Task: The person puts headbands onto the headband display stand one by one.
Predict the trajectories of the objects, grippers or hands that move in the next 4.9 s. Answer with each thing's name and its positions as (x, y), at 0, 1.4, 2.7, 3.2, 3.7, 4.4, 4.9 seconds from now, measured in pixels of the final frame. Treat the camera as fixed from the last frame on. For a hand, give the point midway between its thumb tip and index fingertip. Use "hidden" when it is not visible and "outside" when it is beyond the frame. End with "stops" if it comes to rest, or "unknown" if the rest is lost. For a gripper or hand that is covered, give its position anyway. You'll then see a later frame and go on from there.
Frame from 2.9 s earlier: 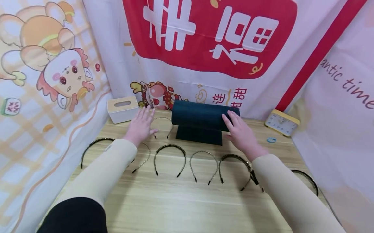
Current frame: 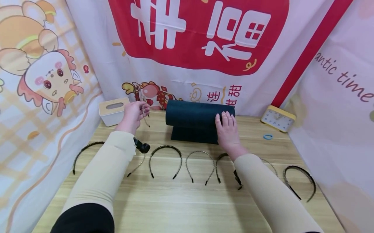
thin silver beaded headband: (143, 107) (158, 104) (184, 113) (187, 112) (188, 113) (197, 112) (197, 113)
left hand: (142, 102) (156, 100) (185, 96) (187, 111) (188, 113) (190, 110) (110, 126)

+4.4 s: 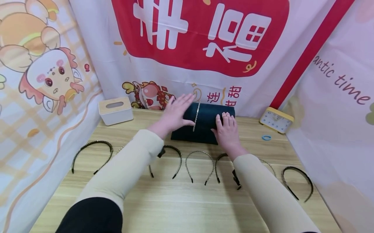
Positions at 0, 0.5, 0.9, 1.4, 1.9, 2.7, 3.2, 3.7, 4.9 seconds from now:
dark gold braided headband: (98, 142) (98, 142) (98, 142) (91, 138) (111, 112) (161, 115) (171, 107) (184, 110) (191, 114)
left hand: (191, 110) (111, 125) (86, 146) (76, 140) (104, 110) (157, 110) (168, 107) (182, 110) (135, 127)

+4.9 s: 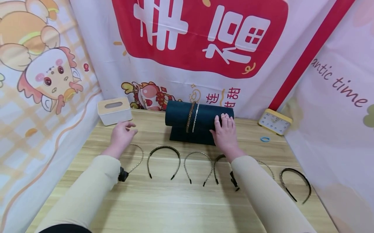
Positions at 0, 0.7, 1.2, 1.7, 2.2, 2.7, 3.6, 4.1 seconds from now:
thin silver beaded headband: (133, 144) (132, 146) (131, 146) (128, 136) (132, 125) (149, 115) (167, 107) (180, 110)
left hand: (134, 128) (129, 146) (124, 143) (125, 136) (130, 127) (145, 115) (165, 108) (178, 111)

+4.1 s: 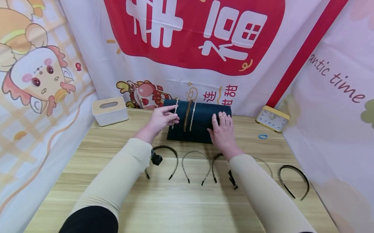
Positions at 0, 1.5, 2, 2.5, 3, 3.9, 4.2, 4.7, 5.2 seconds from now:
thin silver beaded headband: (176, 109) (183, 114) stops
dark gold braided headband: (162, 146) (162, 146) (162, 146) (162, 146) (161, 146) (151, 133) (150, 135) (157, 113) (169, 110)
left hand: (174, 110) (181, 115) (169, 112) (155, 142) (153, 146) (146, 137) (147, 139) (155, 119) (166, 116)

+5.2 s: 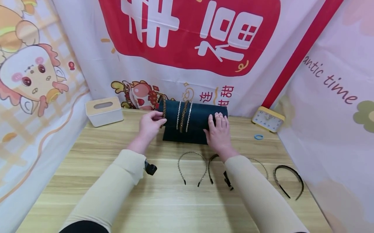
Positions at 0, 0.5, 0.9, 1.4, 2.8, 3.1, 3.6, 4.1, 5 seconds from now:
dark gold braided headband: (165, 110) (169, 111) (173, 111) (175, 113) stops
thin silver beaded headband: (192, 152) (192, 152) (192, 152) (192, 152) (176, 149) (162, 139) (141, 134) (143, 120) (162, 108)
left hand: (162, 116) (166, 118) (170, 119) (161, 122) (168, 152) (159, 140) (143, 127) (142, 116) (161, 105)

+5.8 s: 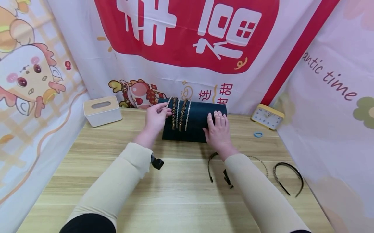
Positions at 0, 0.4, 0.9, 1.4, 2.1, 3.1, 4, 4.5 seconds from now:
thin silver beaded headband: (168, 107) (170, 111) (170, 111) (172, 112) (173, 113) hidden hidden hidden
dark gold braided headband: (216, 154) (216, 154) (216, 154) (216, 154) (221, 153) (242, 140) (237, 116) (220, 114)
left hand: (165, 105) (165, 109) (165, 110) (168, 112) stops

